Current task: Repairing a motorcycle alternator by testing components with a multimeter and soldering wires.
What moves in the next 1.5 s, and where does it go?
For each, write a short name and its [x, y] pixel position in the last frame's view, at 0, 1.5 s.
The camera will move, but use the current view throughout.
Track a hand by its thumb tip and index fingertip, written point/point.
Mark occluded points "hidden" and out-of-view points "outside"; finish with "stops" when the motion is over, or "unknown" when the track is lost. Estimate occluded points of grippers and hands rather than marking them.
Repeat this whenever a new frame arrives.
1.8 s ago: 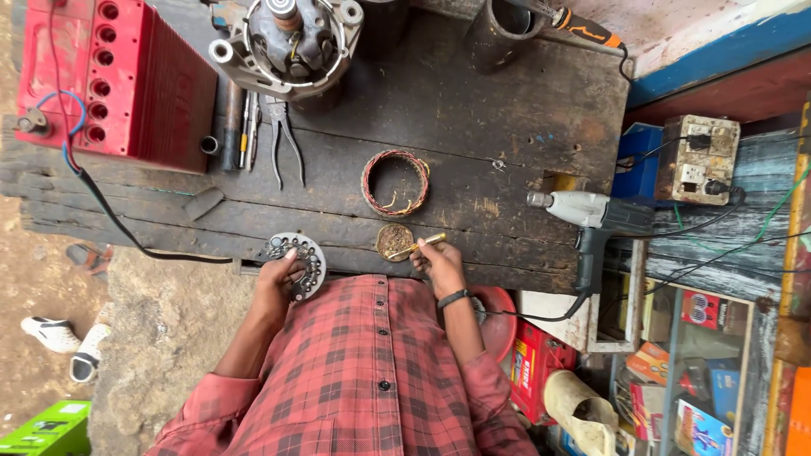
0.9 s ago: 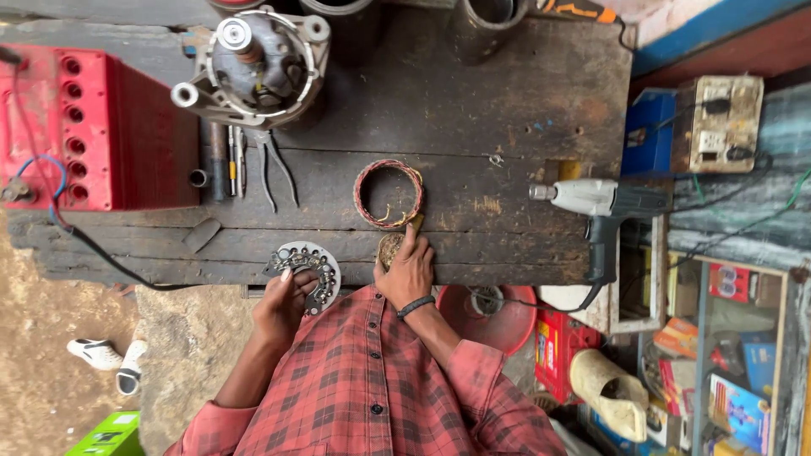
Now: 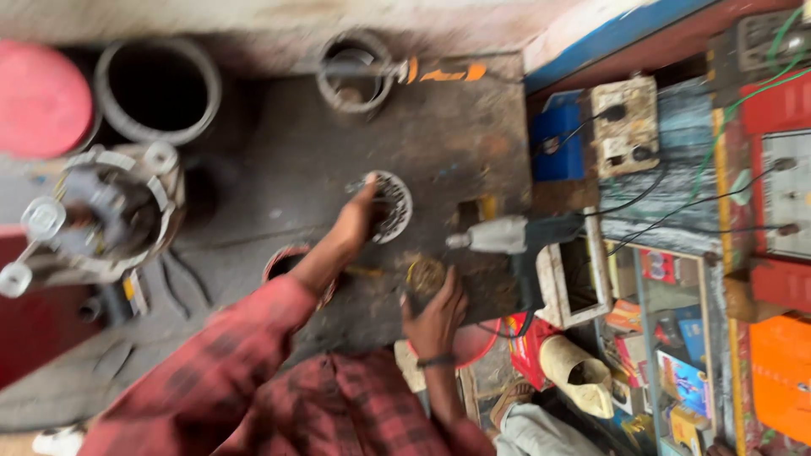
crescent-shaped metal rectifier plate: [387, 206] [455, 174]
round tin of soldering flux: [424, 275] [408, 289]
left hand: [371, 179]/[395, 201] [313, 318]/[302, 299]
right hand: [402, 296]/[454, 267] [631, 114]/[642, 120]

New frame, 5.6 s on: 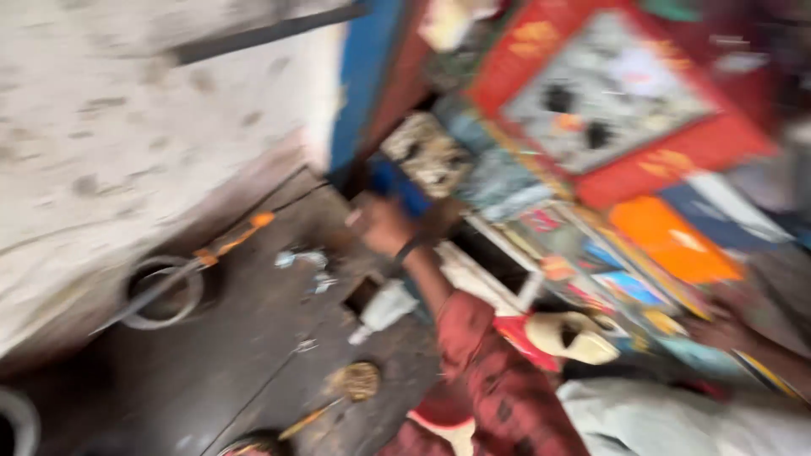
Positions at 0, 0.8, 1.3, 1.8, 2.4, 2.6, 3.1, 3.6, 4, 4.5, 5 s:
orange-handled soldering iron: [200, 261] [200, 261] [200, 261] [264, 198] [374, 318] [367, 339] [357, 338] [354, 341] [352, 340] [352, 341] [387, 287]
copper-wound stator ring: [253, 447] [253, 447] [253, 447] [253, 447] [253, 447] [253, 447] [253, 447] [253, 447] [253, 447] [253, 447] outside
right hand: [356, 217]/[360, 209] [426, 368]/[431, 356] [329, 249]/[325, 259] [259, 168]/[273, 182] [373, 279]/[374, 285] [369, 303]/[371, 303] [362, 305]/[364, 305] [358, 309]/[363, 313] [355, 312]/[360, 316] [357, 308]/[361, 310] [405, 246]/[397, 261]

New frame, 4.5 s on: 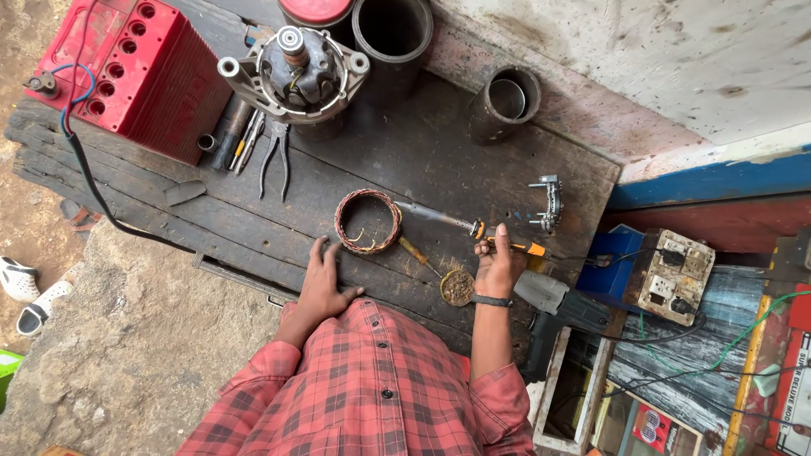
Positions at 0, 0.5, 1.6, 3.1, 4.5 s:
crescent-shaped metal rectifier plate: [550, 203] [550, 203] [550, 203] [589, 184] [427, 283]
orange-handled soldering iron: [476, 229] [547, 254] [558, 288] [701, 346] [634, 318]
left hand: [362, 291]/[335, 240] [386, 254]/[337, 206] [363, 275]/[323, 222] [597, 213]/[573, 200] [404, 303]/[411, 282]
right hand: [504, 229]/[499, 233] [585, 265]/[563, 260] [594, 303]/[581, 298] [722, 374]/[697, 358] [664, 340]/[634, 330]

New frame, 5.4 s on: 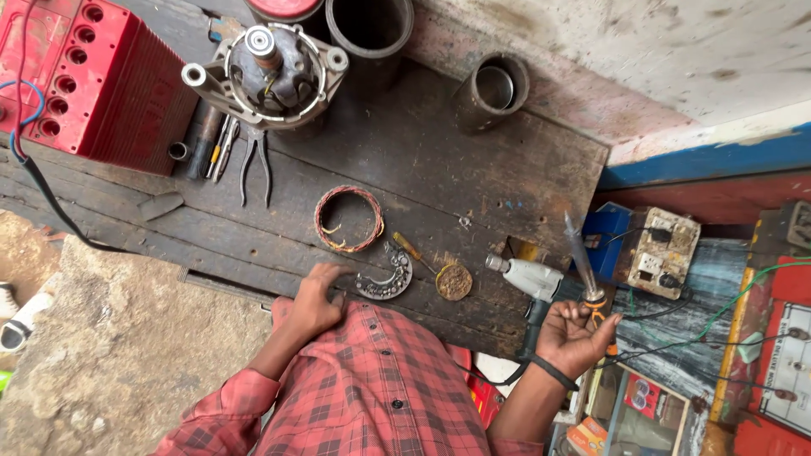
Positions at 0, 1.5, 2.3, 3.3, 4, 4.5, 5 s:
crescent-shaped metal rectifier plate: [389, 276] [389, 276] [391, 249] [392, 292] [371, 291] [392, 277] [378, 227]
orange-handled soldering iron: [593, 296] [574, 300] [576, 300] [589, 306] [583, 309] [581, 312] [578, 303]
copper-wound stator ring: [348, 219] [358, 207] [388, 197] stops
left hand: [346, 296]/[354, 272] [328, 196]/[327, 178] [394, 272]/[379, 251] [387, 309]/[388, 295] [372, 302]/[375, 291] [397, 278]/[410, 279] [374, 249]/[372, 222]
right hand: [622, 319]/[593, 312] [604, 325]/[578, 316] [606, 326]/[580, 314] [620, 333]/[585, 326] [616, 333]/[585, 320] [615, 336]/[582, 325] [613, 326]/[589, 312]

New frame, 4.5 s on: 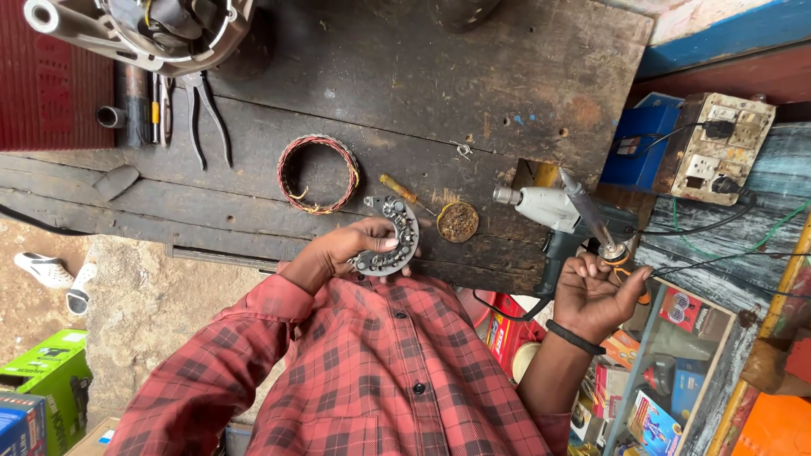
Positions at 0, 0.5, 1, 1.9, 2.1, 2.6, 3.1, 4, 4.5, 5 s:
crescent-shaped metal rectifier plate: [393, 242] [363, 193] [340, 157] [332, 146] [320, 139] [311, 136] [308, 141] [318, 160] [321, 240] [323, 236]
orange-handled soldering iron: [613, 253] [608, 245] [609, 238] [608, 241] [608, 238] [608, 234] [600, 230] [605, 229] [691, 67] outside
left hand: [396, 244]/[413, 241] [362, 218]/[356, 189] [313, 172]/[305, 146] [330, 155]/[331, 145] [322, 148]/[328, 139] [312, 144]/[326, 142] [299, 149]/[293, 120] [317, 168]/[314, 154] [320, 238]/[332, 233] [320, 232]/[337, 235]
right hand: [655, 277]/[615, 268] [652, 266]/[622, 253] [655, 260]/[621, 250] [652, 261]/[618, 249] [649, 259]/[618, 249] [649, 255]/[617, 245] [643, 246]/[617, 234] [634, 238]/[606, 227] [708, 95]/[669, 97] outside

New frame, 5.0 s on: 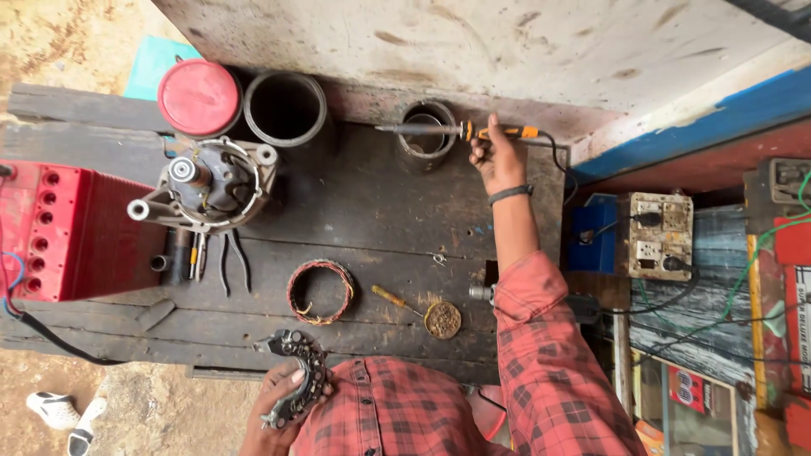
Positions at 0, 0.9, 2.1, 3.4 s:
crescent-shaped metal rectifier plate: [302, 376] [308, 379] [398, 281] [406, 229]
orange-handled soldering iron: [465, 130] [450, 150] [479, 175] [479, 175]
left hand: [299, 371]/[315, 370] [309, 374]/[326, 373] [384, 282]/[410, 290] [294, 388]/[293, 381]
right hand: [493, 115]/[488, 130] [500, 147]/[483, 158] [425, 270]/[417, 258] [410, 324]/[402, 329]

